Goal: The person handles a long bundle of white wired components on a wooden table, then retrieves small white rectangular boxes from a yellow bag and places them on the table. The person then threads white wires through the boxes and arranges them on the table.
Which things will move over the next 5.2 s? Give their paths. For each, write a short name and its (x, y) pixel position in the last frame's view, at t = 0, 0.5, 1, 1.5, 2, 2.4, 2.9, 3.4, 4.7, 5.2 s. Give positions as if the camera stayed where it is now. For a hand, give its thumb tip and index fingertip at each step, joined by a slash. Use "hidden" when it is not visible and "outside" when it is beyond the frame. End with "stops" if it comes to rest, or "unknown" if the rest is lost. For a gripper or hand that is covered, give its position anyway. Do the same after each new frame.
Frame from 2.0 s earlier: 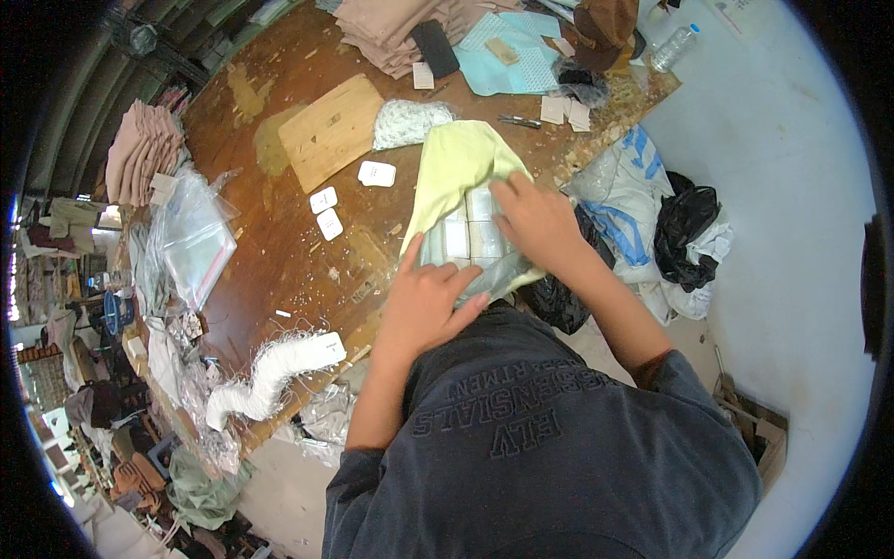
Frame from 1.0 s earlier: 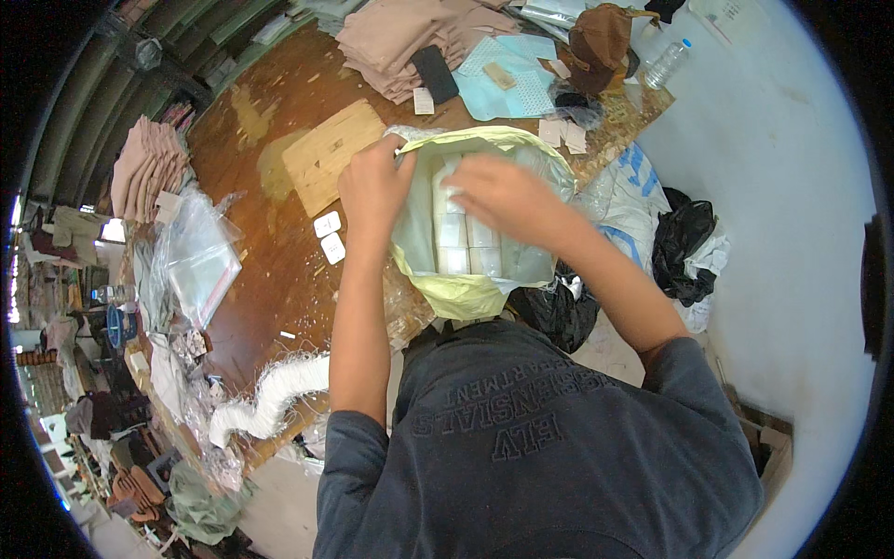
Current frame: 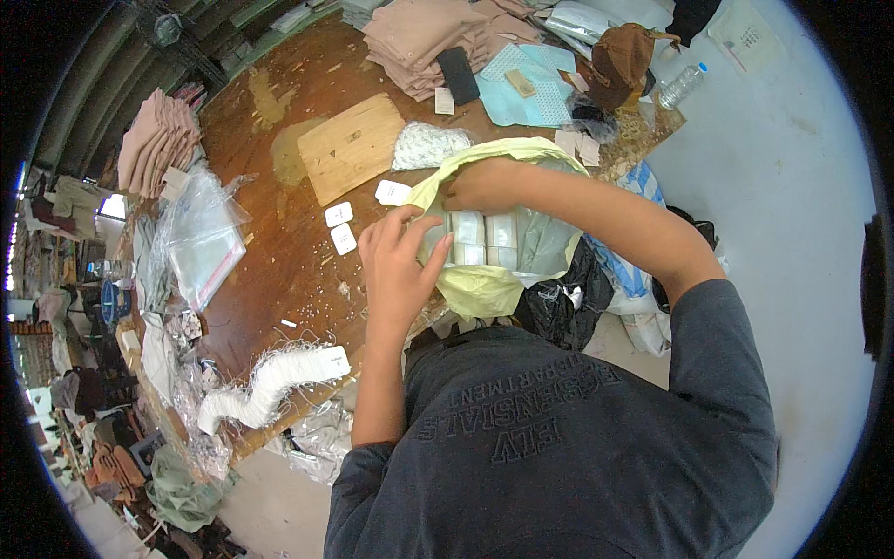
thick block of white tags: hidden hidden hidden hidden hidden hidden hidden hidden (461, 203) (436, 258)
left hand: (444, 240)/(434, 224) (435, 268)/(428, 252) (477, 241)/(460, 242) (483, 227)/(447, 208) (473, 236)/(438, 211) (466, 234)/(433, 210) (459, 229)/(430, 198) (460, 222)/(434, 193) (428, 189)/(446, 189) (438, 280)/(407, 227)
right hand: (474, 205)/(457, 204) (476, 208)/(459, 205) (472, 204)/(457, 199) (510, 234)/(506, 228) (512, 247)/(503, 239) (508, 247)/(501, 238) (506, 250)/(496, 237) (504, 249)/(497, 235) (486, 239)/(487, 181) (463, 270)/(449, 228)

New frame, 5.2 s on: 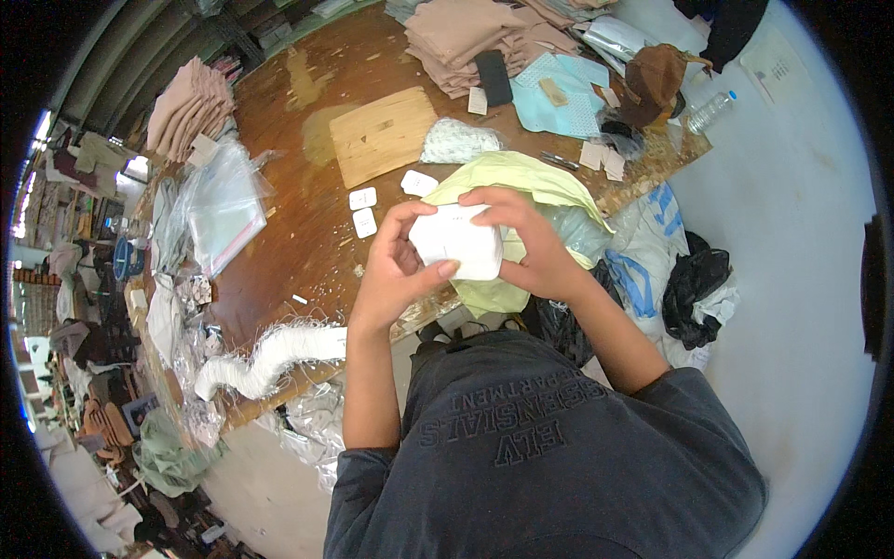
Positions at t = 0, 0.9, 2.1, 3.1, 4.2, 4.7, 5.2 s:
yellow plastic bag of tag bundles: (514, 221) (514, 221) (514, 221) (514, 221) (502, 231) stops
thick block of white tags: (457, 242) (382, 254) (391, 286) (378, 282) stops
white paper wrapper strip: (477, 241) (483, 231) (487, 220) (468, 223) (346, 250) (405, 221) (404, 218)
left hand: (456, 265)/(431, 211) (396, 271)/(366, 249) (403, 295)/(382, 271) (438, 252)/(427, 226) (357, 262)/(360, 247) (441, 227)/(438, 229) (422, 231)/(425, 228)
right hand: (480, 259)/(472, 215) (479, 258)/(467, 222) (498, 227)/(505, 217) (462, 243)/(460, 235) (570, 220)/(589, 196) (540, 220)/(549, 205) (546, 208)/(560, 182)

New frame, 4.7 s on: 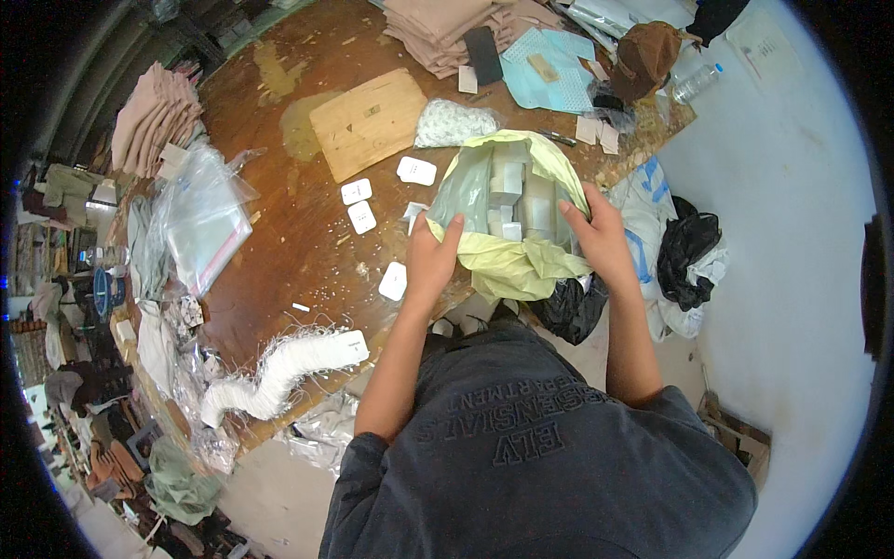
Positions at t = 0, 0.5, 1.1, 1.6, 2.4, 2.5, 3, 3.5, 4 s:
yellow plastic bag of tag bundles: (510, 214) (517, 214) (494, 220) (493, 220) (511, 221) (511, 221) (504, 217) stops
white paper wrapper strip: (415, 214) (413, 210) (399, 217) (400, 214) (402, 206) (402, 205) (400, 203) (397, 211) (389, 201)
left hand: (456, 217)/(449, 218) (437, 224)/(436, 219) (422, 236)/(419, 215) (428, 228)/(425, 213) (438, 223)/(431, 199) (438, 223)/(430, 199) (438, 223)/(430, 197) (439, 225)/(423, 203) (430, 220)/(416, 191)
right hand: (563, 205)/(568, 188) (572, 193)/(586, 167) (524, 195)/(517, 183) (507, 200)/(498, 170) (528, 200)/(511, 175) (528, 200)/(510, 175) (520, 199)/(505, 170) (531, 227)/(520, 190) (542, 227)/(529, 210)

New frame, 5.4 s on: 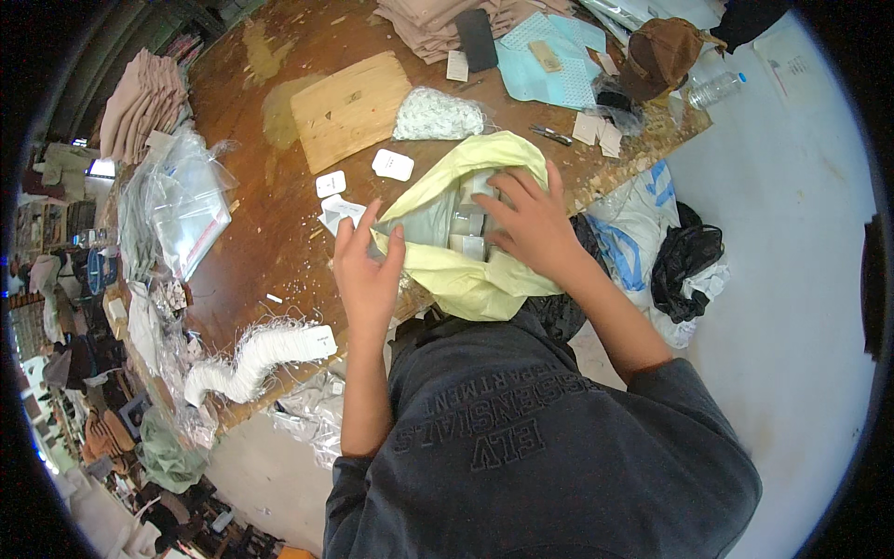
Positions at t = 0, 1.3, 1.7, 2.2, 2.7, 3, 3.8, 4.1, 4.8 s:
yellow plastic bag of tag bundles: (472, 226) (479, 226) (498, 234) (494, 231) (517, 231) (497, 291) (319, 506) (317, 471) (327, 373)
white paper wrapper strip: (344, 214) (355, 207) (372, 205) (388, 211) (414, 224) (366, 295) (296, 517) (308, 481) (322, 386)
left hand: (397, 231)/(376, 203) (393, 247)/(384, 201) (422, 250)/(403, 196) (412, 228)/(411, 214) (436, 251)/(438, 239) (423, 327)/(408, 313) (326, 521)/(318, 519) (335, 487)/(328, 484) (330, 389)/(336, 388)
right hand: (494, 237)/(479, 208) (523, 234)/(512, 204) (557, 296)/(548, 236) (543, 229)/(548, 223) (561, 187)/(543, 184) (560, 202)/(540, 190) (293, 484)/(293, 472) (299, 459)/(304, 456) (317, 360)/(327, 352)

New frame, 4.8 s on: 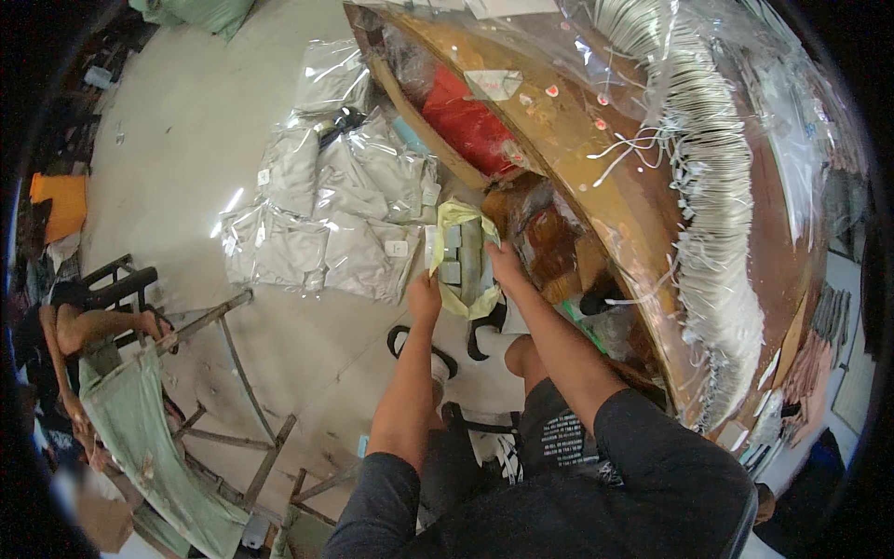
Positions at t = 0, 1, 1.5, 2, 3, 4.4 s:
white paper wrapper strip: (429, 249) (494, 339) hidden hidden (608, 414) (686, 485)
black stool: (478, 430) (487, 466) (528, 484) hidden hidden hidden
left hand: (435, 269)/(433, 275) (495, 374)/(497, 345) (527, 415)/(529, 395) (535, 413)/(539, 395) (597, 429)/(610, 416) (671, 493)/(679, 487)
right hand: (485, 240)/(489, 248) (477, 464)/(488, 451) (476, 486)/(479, 473) (516, 448)/(515, 433) (591, 437)/(593, 422) (717, 433)/(723, 427)

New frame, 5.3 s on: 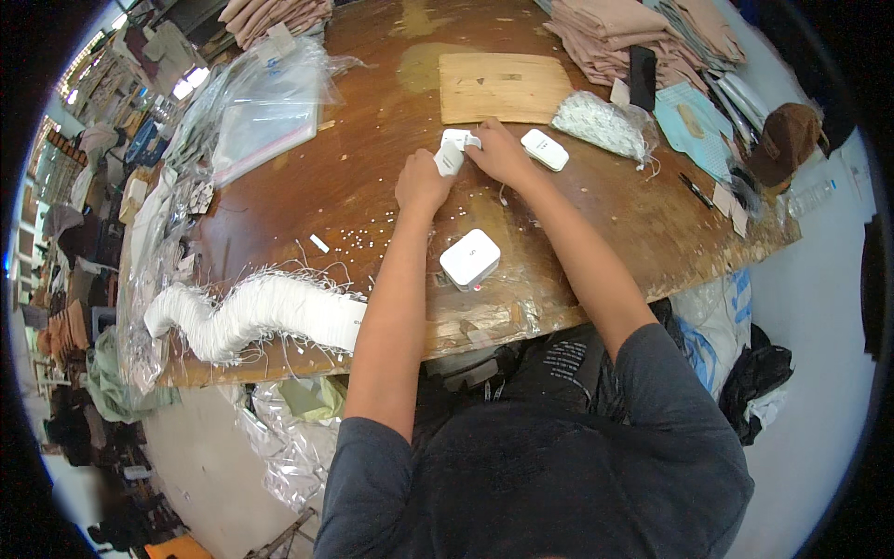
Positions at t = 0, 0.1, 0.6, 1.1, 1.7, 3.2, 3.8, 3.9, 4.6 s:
white hang tag: (448, 159) (435, 163) (386, 286) (381, 328) (333, 360) (331, 377) (320, 365) (320, 362) (408, 381)
white hang tag: (461, 138) (455, 139) (488, 122) (400, 332) (344, 357) (352, 382) (328, 359) (328, 357) (430, 394)
white tag string: (503, 191) (496, 185) hidden hidden hidden hidden (351, 368) (351, 367) hidden
left hand: (452, 176)/(426, 159) (435, 176)/(419, 159) (387, 288)/(389, 268) (393, 329)/(387, 300) (344, 357)/(342, 331) (356, 385)/(350, 366) (334, 345)/(324, 339) (334, 344)/(325, 336) (423, 387)/(423, 363)
right hand: (466, 149)/(476, 141) (456, 152)/(474, 142) (479, 134)/(488, 129) (406, 341)/(414, 331) (357, 356)/(354, 343) (349, 343)/(360, 352) (336, 323)/(331, 327) (342, 325)/(335, 324) (373, 325)/(367, 324)

